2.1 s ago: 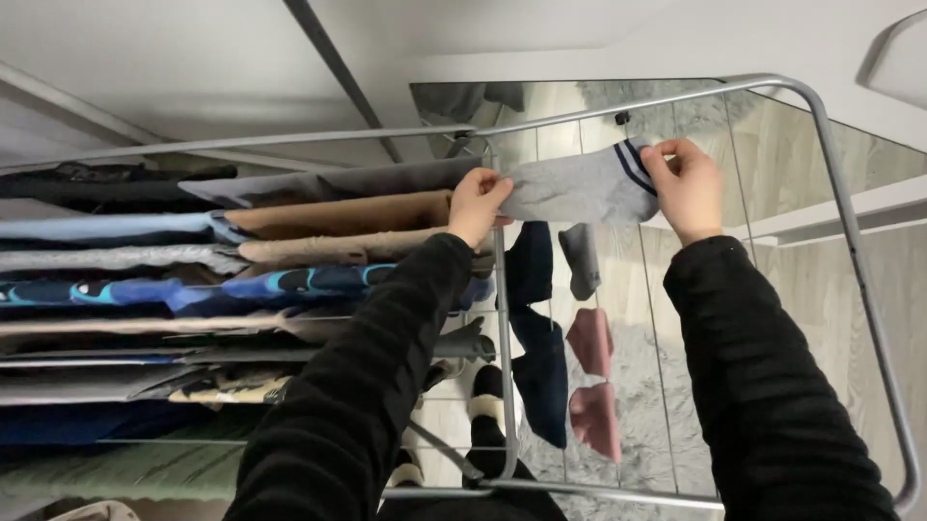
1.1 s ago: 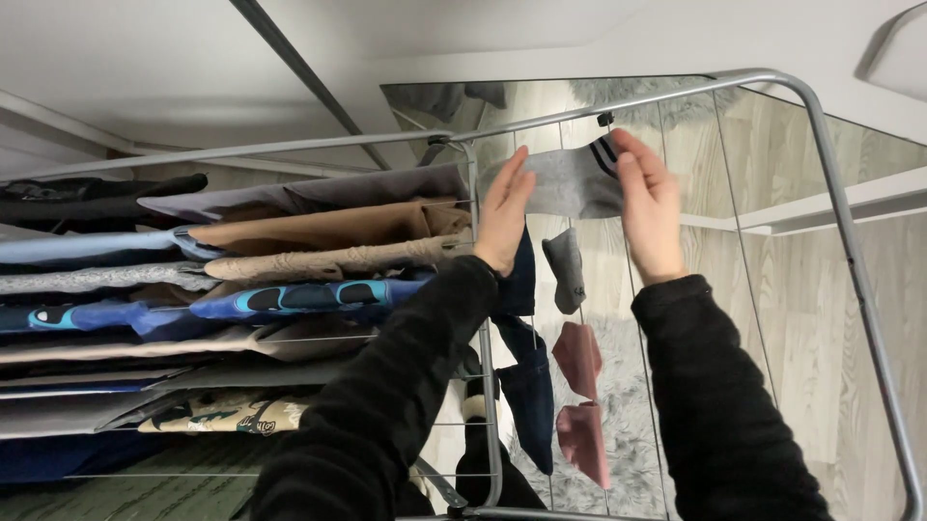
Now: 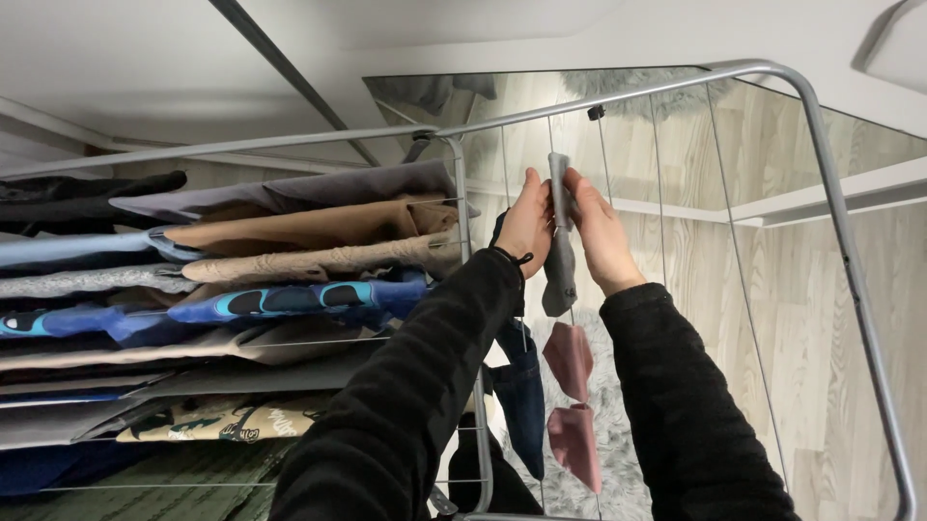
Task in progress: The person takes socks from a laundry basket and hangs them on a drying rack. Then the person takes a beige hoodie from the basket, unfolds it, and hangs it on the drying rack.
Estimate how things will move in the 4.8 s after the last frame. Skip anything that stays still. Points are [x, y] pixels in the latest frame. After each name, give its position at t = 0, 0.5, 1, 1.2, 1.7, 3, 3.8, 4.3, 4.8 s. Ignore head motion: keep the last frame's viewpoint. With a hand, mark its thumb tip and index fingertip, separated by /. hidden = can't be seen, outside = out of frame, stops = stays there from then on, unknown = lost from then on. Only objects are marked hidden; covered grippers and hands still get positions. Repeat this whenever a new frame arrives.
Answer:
light gray sock with navy stripes: [559, 188] [544, 187] [540, 195] stops
left hand: [534, 161]/[559, 171] [513, 174]/[537, 181] [415, 213]/[458, 201] [368, 238]/[419, 221] [232, 395]/[259, 371] outside outside outside outside
right hand: [582, 180]/[567, 169] [553, 204]/[558, 178] [529, 214]/[540, 181] [471, 256]/[484, 215] [300, 419]/[291, 391] outside outside outside outside

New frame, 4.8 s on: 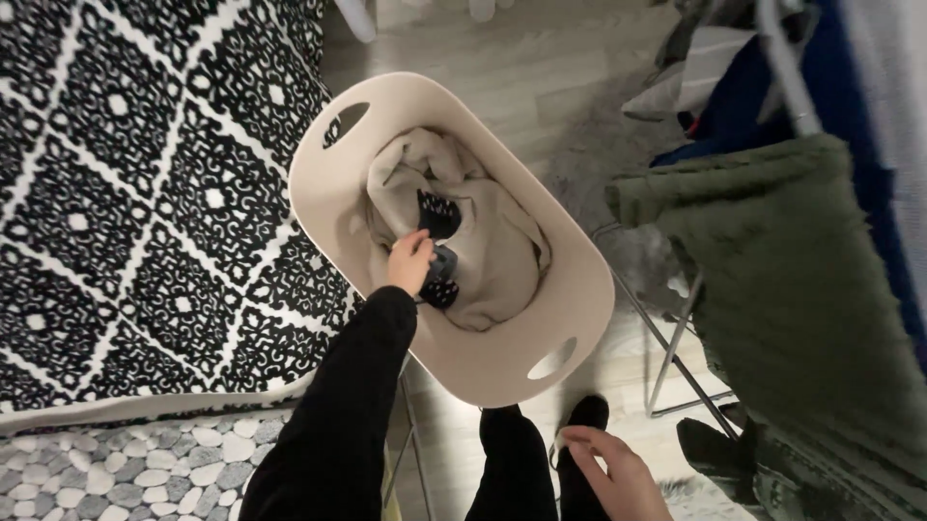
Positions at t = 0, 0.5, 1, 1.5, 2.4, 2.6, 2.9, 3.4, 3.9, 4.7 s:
black sock with pink and white spots: [439, 216] [591, 304] outside outside outside outside outside outside outside outside
left hand: [427, 239]/[428, 232] [552, 320]/[568, 309] outside outside outside outside outside outside outside outside
right hand: [577, 447]/[565, 435] [668, 500]/[658, 465] outside outside outside outside outside outside outside outside

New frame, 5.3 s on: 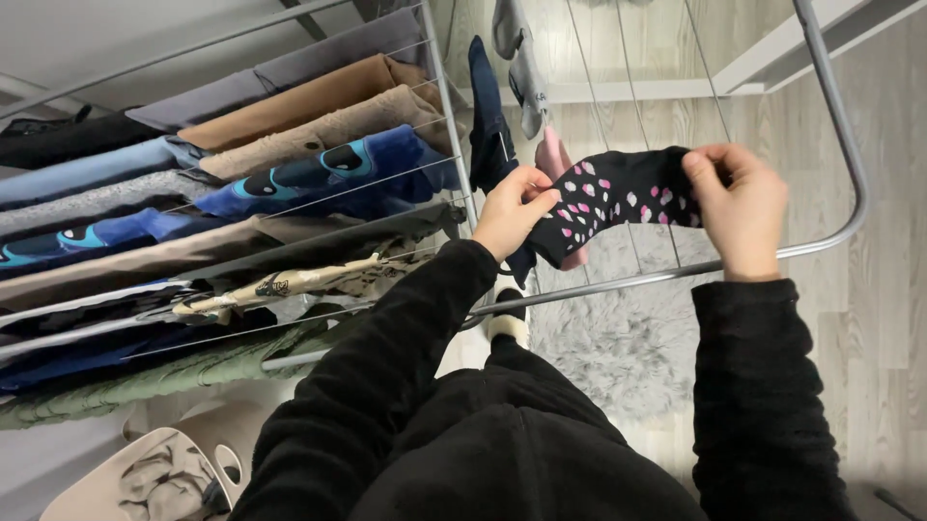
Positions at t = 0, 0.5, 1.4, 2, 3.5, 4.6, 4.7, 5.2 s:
black sock with pink and white spots: [611, 188] [592, 201] [590, 202] [595, 204] [612, 191] stops
left hand: [555, 193]/[549, 191] [560, 196]/[554, 188] [564, 209]/[564, 181] [569, 204]/[567, 185] [523, 230]/[531, 212] [202, 395]/[210, 377] [189, 418]/[198, 401] [177, 488]/[185, 477]
right hand: [692, 158]/[693, 161] [626, 200]/[634, 173] [611, 226]/[609, 199] [586, 234]/[578, 207] [527, 225]/[559, 186] [257, 363]/[264, 318] [233, 382]/[238, 340] [192, 446]/[183, 427]

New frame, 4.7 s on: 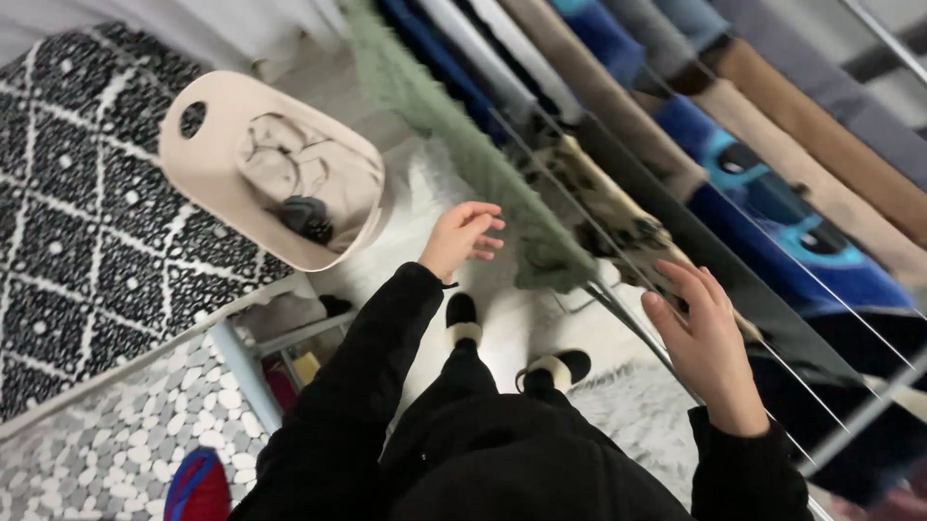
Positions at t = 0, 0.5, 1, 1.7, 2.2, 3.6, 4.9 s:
dark gray sock with grip dots: [301, 211] [301, 211] [301, 211] [309, 212] [300, 200] [632, 305] outside
left hand: [487, 217]/[497, 212] [342, 202]/[350, 200] [326, 220]/[320, 216] [334, 219]/[314, 214] [317, 211]/[310, 213] [609, 378]/[603, 387] [852, 470]/[903, 418]
right hand: [643, 295]/[660, 264] [478, 245]/[479, 219] [441, 265]/[443, 254] [456, 286]/[455, 270] [447, 279]/[447, 264] [710, 284]/[626, 292] outside

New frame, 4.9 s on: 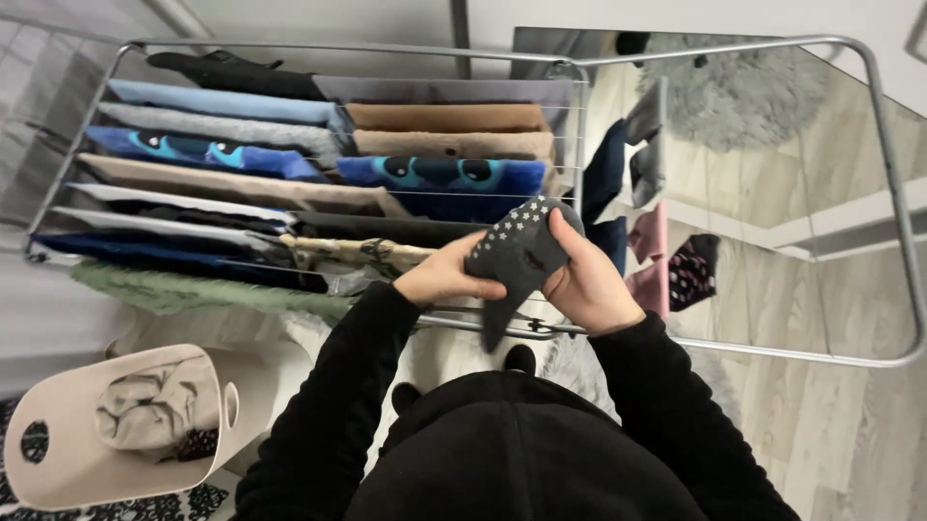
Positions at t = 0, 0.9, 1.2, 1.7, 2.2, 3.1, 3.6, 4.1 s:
dark gray sock with grip dots: [519, 253] [675, 186] [714, 180] [707, 188] [684, 194] [692, 179] [711, 180] [688, 197]
left hand: [506, 299]/[514, 243] [602, 186]/[595, 178] [638, 182]/[632, 177] [652, 194]/[645, 168] [647, 202]/[650, 188] [657, 203]/[660, 181] [663, 213]/[663, 188] [647, 207]/[654, 194]
right hand: [552, 203]/[535, 222] [749, 185]/[748, 189] [794, 181]/[788, 182] [762, 191]/[782, 173] [699, 205]/[714, 189] [702, 198]/[693, 172] [670, 181]/[675, 179] [728, 193]/[712, 183]

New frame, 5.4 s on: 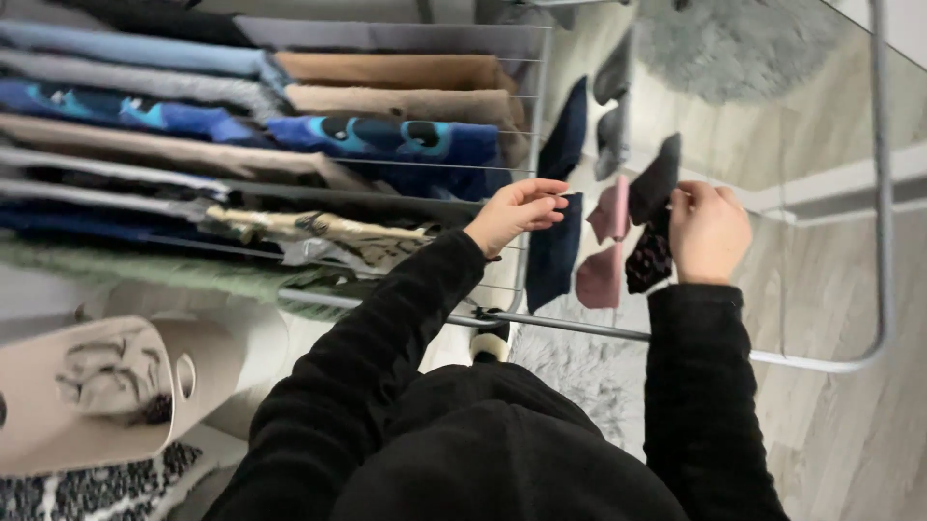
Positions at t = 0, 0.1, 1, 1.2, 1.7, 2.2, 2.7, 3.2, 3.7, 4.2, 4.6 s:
black sock with pink and white spots: [155, 411] [155, 411] [155, 411] [155, 411] [155, 411] [155, 411] [155, 411] [151, 404] [107, 413] [66, 378] outside
left hand: [553, 202]/[564, 186] [540, 199]/[550, 186] [236, 287]/[238, 267] [178, 341]/[180, 324] [157, 413]/[150, 404] [194, 408]/[184, 402] [224, 382]/[222, 385] [217, 394]/[221, 394] [175, 388]/[177, 391] [138, 373]/[140, 367] [95, 362]/[83, 362]
right hand: [679, 194]/[687, 189] [668, 190]/[668, 185] [342, 238]/[342, 229] [286, 281]/[287, 271] [226, 376]/[222, 369] [231, 399]/[230, 390] [276, 380]/[274, 373] [276, 373]/[273, 368] [229, 377]/[232, 368] [207, 379]/[213, 368] [211, 365]/[216, 350]

